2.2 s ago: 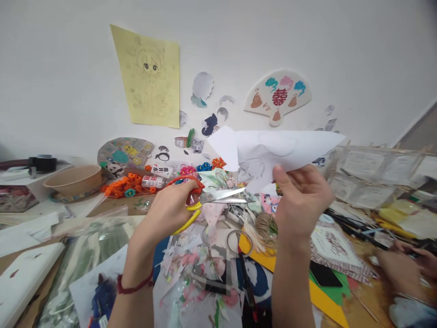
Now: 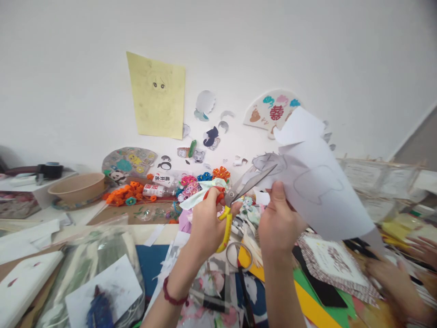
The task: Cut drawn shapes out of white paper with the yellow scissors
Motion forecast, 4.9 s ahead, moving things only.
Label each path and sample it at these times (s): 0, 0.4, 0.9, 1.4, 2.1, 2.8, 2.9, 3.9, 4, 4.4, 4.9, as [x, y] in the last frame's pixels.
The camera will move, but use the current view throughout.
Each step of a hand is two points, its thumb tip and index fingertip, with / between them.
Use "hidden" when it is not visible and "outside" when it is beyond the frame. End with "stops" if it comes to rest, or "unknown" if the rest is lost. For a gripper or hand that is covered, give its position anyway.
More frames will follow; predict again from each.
yellow and red handled scissors: [231, 195] [230, 194] [229, 194] [228, 194] [221, 197] [219, 195] [219, 195] [220, 195] [220, 195] [207, 200] [213, 201]
white paper with drawn shapes: [316, 180] [317, 180] [319, 181] [321, 181] [314, 174] [299, 175] [294, 172] [296, 173] [297, 173] [298, 174] [291, 173]
left hand: [237, 203]/[222, 206] [234, 203]/[221, 208] [233, 202]/[218, 209] [231, 204]/[219, 209] [220, 214]/[214, 199] [219, 210]/[208, 204] [221, 208]/[207, 203] [222, 210]/[212, 204] [220, 211]/[213, 204] [204, 217]/[195, 204] [216, 216]/[207, 203]
right hand: [279, 181]/[299, 177] [280, 181]/[299, 176] [282, 181]/[306, 176] [280, 182]/[309, 176] [282, 181]/[313, 171] [265, 183]/[299, 170] [262, 184]/[297, 169] [263, 184]/[296, 170] [263, 184]/[298, 171] [268, 184]/[295, 168] [263, 187]/[287, 170]

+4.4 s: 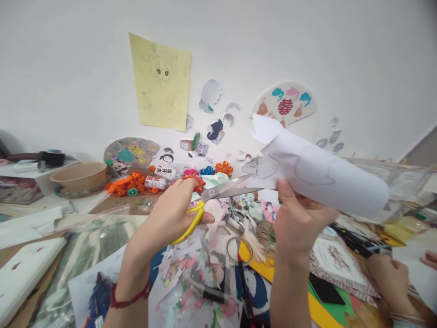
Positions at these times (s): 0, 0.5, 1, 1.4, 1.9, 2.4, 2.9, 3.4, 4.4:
yellow and red handled scissors: [210, 193] [218, 194] [226, 188] [226, 188] [227, 189] [227, 191] [235, 189] stops
white paper with drawn shapes: [313, 169] [305, 168] [312, 167] [316, 168] [318, 171] [326, 174] [306, 175] [296, 176] [293, 175]
left hand: [207, 210]/[198, 197] [220, 209]/[211, 196] [224, 204]/[213, 197] [227, 200]/[214, 195] [227, 199]/[215, 196] [224, 209]/[221, 194] [243, 200]/[234, 192] [242, 198]/[234, 194] [240, 197]/[226, 199]
right hand: [278, 178]/[309, 163] [273, 181]/[299, 164] [276, 177]/[294, 169] [277, 178]/[295, 173] [277, 178]/[302, 172] [287, 177]/[300, 176] [275, 178]/[289, 172] [266, 179]/[275, 172] [267, 177]/[277, 171]

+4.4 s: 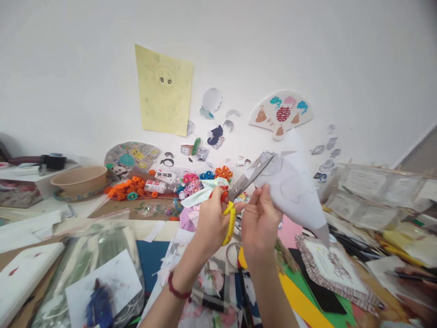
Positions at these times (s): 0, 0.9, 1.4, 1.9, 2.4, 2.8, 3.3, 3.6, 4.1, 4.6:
yellow and red handled scissors: [233, 193] [232, 192] [231, 192] [218, 190] [221, 195] [230, 193] stops
white paper with drawn shapes: [290, 182] [303, 183] [305, 183] [303, 175] [319, 176] [310, 174] [310, 172] [311, 173] stops
left hand: [240, 203]/[226, 204] [239, 203]/[223, 205] [237, 202]/[221, 204] [217, 205]/[212, 202] [222, 212]/[213, 204] [231, 209]/[223, 199] [228, 209]/[221, 201] [230, 208]/[222, 199] stops
right hand: [266, 184]/[275, 177] [272, 184]/[289, 177] [274, 185]/[293, 177] [280, 182]/[299, 172] [283, 183]/[293, 179] [278, 184]/[286, 182] [277, 184]/[288, 178] [278, 185]/[289, 179] [280, 185]/[292, 178] [279, 186]/[290, 183]

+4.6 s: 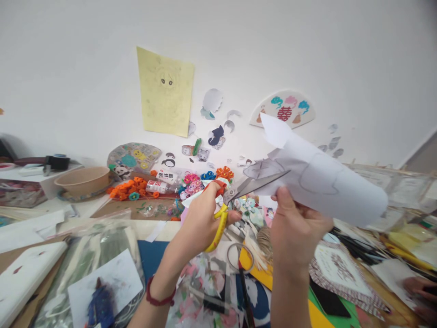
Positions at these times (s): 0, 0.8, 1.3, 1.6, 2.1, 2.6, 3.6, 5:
yellow and red handled scissors: [231, 193] [231, 193] [230, 194] [233, 197] [238, 202] [241, 204] [242, 207] [243, 210]
white paper with drawn shapes: [315, 173] [313, 172] [315, 173] [327, 175] [336, 174] [338, 173] hidden [315, 175]
left hand: [233, 208]/[223, 201] [232, 207]/[222, 201] [230, 206]/[221, 200] [228, 210]/[221, 200] [235, 212]/[223, 206] [235, 214]/[224, 209] [229, 216]/[223, 211] [240, 224]/[223, 208]
right hand: [279, 186]/[290, 182] [279, 186]/[289, 182] [281, 186]/[288, 186] [288, 188]/[303, 178] [295, 193]/[310, 184] [303, 190]/[319, 182] unknown

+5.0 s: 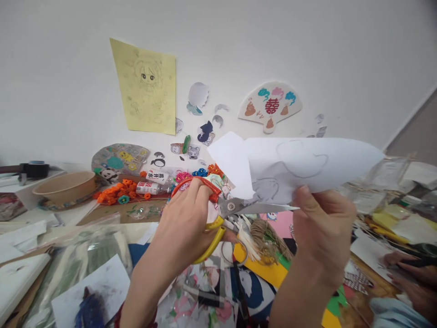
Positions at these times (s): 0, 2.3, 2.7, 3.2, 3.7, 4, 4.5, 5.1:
yellow and red handled scissors: [230, 206] [230, 209] [230, 209] [230, 208] [229, 207] [229, 207] [228, 207] [220, 202]
white paper with drawn shapes: [295, 166] hidden [282, 168] [289, 167] [292, 167] [293, 167] [293, 167] [307, 165]
left hand: [227, 221]/[210, 206] [215, 219]/[214, 207] [219, 217]/[212, 209] [212, 217]/[212, 209] [210, 217]/[211, 208] [214, 218]/[209, 207] [218, 218]/[209, 208] [214, 214]/[205, 201]

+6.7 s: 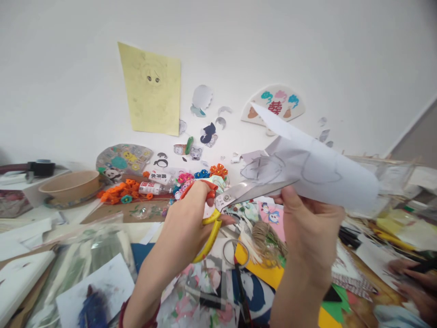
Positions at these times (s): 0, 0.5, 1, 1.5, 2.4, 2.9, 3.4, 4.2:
yellow and red handled scissors: [225, 199] [224, 198] [224, 198] [225, 198] [182, 180] [179, 184] [175, 183] [172, 172]
white paper with drawn shapes: [309, 166] [312, 166] [314, 166] [313, 166] [266, 165] [253, 166] [244, 173] [281, 168]
left hand: [223, 213]/[208, 205] [222, 211]/[206, 206] [220, 210]/[207, 208] [221, 210]/[208, 208] [217, 189]/[200, 194] [213, 188]/[192, 194] [216, 192]/[193, 196] [193, 185]/[175, 191]
right hand: [281, 185]/[293, 174] [282, 185]/[296, 174] [283, 185]/[297, 174] [282, 185]/[292, 174] [251, 183]/[254, 182] [239, 184]/[242, 183] [238, 184]/[241, 178] [262, 178]/[268, 177]

